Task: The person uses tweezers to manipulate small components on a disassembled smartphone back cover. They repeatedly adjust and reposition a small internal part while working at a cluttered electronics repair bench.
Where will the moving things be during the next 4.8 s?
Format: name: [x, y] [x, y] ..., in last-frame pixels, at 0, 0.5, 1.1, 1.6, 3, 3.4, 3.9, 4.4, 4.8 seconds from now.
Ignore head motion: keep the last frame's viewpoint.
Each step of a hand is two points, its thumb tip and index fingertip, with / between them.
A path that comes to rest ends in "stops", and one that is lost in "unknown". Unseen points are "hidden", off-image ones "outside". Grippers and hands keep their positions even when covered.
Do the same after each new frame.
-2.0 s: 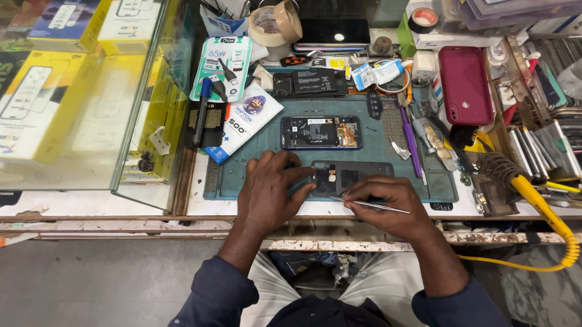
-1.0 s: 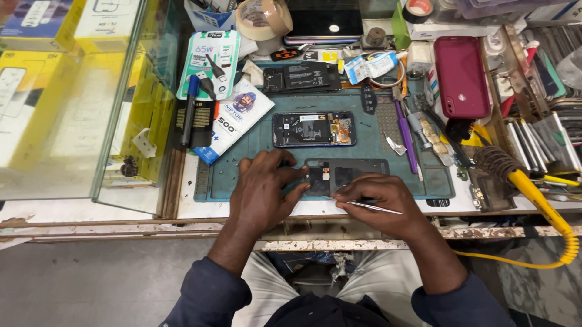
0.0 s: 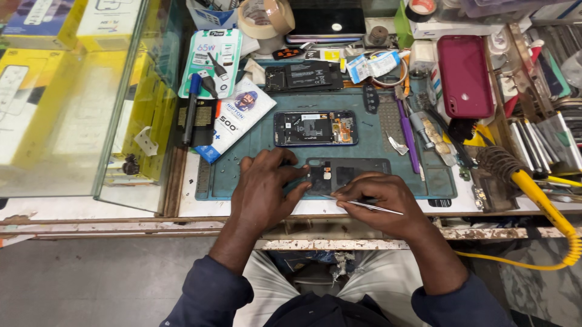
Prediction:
metal tweezers: [364, 204] [362, 205] [367, 205] [395, 186] [441, 168] [465, 196] [440, 220] [433, 216] [422, 217]
left hand: [306, 187]/[305, 171] [305, 188]/[305, 173] [319, 209]/[319, 194] [309, 192]/[302, 189] [324, 202]/[314, 189] [362, 217]/[360, 184] [382, 218]/[382, 179] [379, 223]/[381, 172] unknown
right hand: [343, 207]/[343, 202] [342, 208]/[341, 202] [346, 208]/[347, 197] [371, 185]/[374, 175] [442, 159]/[439, 125] [427, 189]/[429, 170] [418, 204]/[424, 192] [410, 198]/[417, 196] [406, 202]/[411, 199]

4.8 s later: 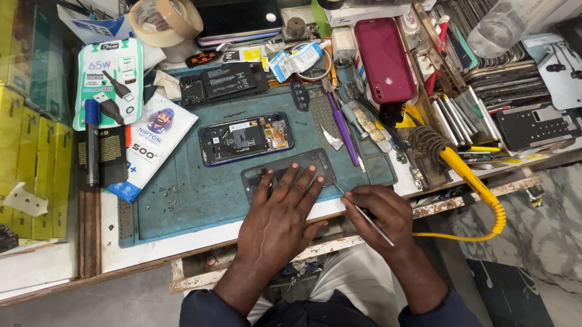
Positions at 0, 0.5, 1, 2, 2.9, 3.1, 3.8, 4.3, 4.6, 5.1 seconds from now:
metal tweezers: [363, 213] [371, 213] [362, 212] [373, 208] [366, 206] [367, 207] [365, 204] [369, 206] [365, 202] [373, 197]
right hand: [346, 200]/[350, 197] [349, 199]/[354, 196] [347, 199]/[351, 196] [352, 195]/[356, 192] [347, 193]/[351, 188] [348, 193]/[352, 190] [347, 190]/[350, 185] [348, 190]/[353, 189] [346, 186]/[349, 182] [351, 184]/[356, 174]

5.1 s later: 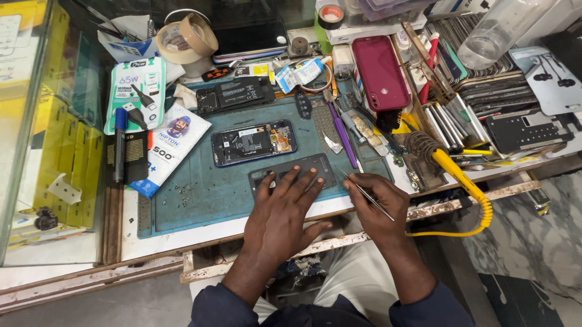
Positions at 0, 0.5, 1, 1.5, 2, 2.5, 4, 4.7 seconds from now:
metal tweezers: [368, 197] [374, 209] [378, 199] [360, 194] [380, 193] [343, 198] [311, 180] [287, 207]
dark gray smartphone back cover: [292, 179] [292, 179] [292, 179] [290, 180] [293, 179] [291, 178] [278, 187] [277, 189]
left hand: [329, 225]/[318, 179] [331, 196]/[327, 194] [232, 185]/[216, 199] [262, 206]/[247, 186] [259, 200]/[247, 181] [270, 203]/[269, 192] [239, 204]/[237, 187] [243, 208]/[239, 191]
right hand: [348, 185]/[352, 175] [350, 206]/[354, 199] [358, 198]/[358, 185] [339, 185]/[333, 166] [359, 185]/[352, 169] [330, 207]/[329, 189] [313, 190]/[300, 170] [291, 209]/[283, 204]

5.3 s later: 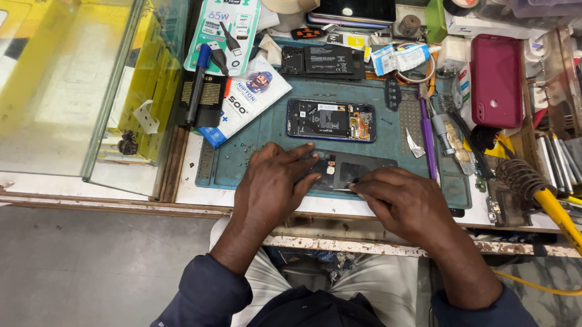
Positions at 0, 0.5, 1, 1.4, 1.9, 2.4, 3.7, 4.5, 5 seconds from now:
metal tweezers: [356, 192] [347, 191] [351, 192] [347, 192] [341, 191] [348, 191] [358, 193] [349, 191] [350, 190]
left hand: [316, 180]/[315, 160] [317, 180]/[315, 160] [318, 180]/[315, 161] [317, 180]/[314, 160] [317, 180]/[314, 160] [317, 179]/[314, 160] [303, 170]/[292, 167] [306, 173]/[305, 165] [306, 174]/[304, 165]

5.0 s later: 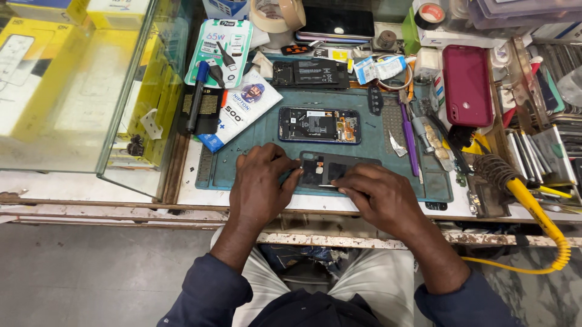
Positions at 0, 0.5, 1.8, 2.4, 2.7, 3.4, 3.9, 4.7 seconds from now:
metal tweezers: [339, 187] [324, 187] [319, 187] [321, 187] [326, 187] [338, 183] [354, 171] [331, 155]
left hand: [298, 173]/[296, 166] [297, 173]/[296, 165] [297, 174]/[297, 165] [296, 173]/[295, 165] [294, 172]/[297, 165] [288, 168]/[282, 174] [320, 208]/[313, 173] [324, 216]/[312, 183]
right hand: [343, 192]/[340, 184] [337, 195]/[328, 186] [334, 194]/[321, 184] [331, 194]/[322, 183] [328, 191]/[323, 182] [335, 187]/[330, 176] [354, 175]/[349, 163] [340, 163]/[333, 155]

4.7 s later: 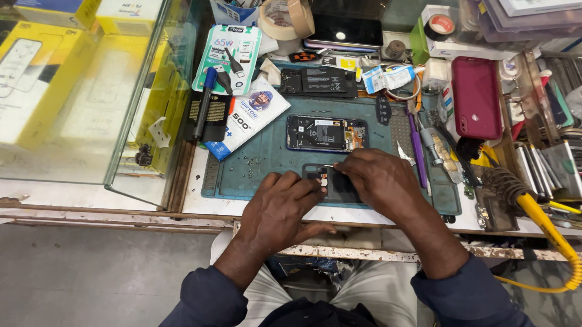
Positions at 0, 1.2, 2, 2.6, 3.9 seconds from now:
left hand: [331, 230]/[320, 196] [331, 231]/[319, 195] [331, 231]/[320, 195] [330, 233]/[319, 196] [307, 164]/[312, 162]
right hand: [347, 176]/[341, 168] [341, 172]/[341, 164] [338, 170]/[334, 166] [335, 172]/[334, 164] [343, 176]/[339, 168]

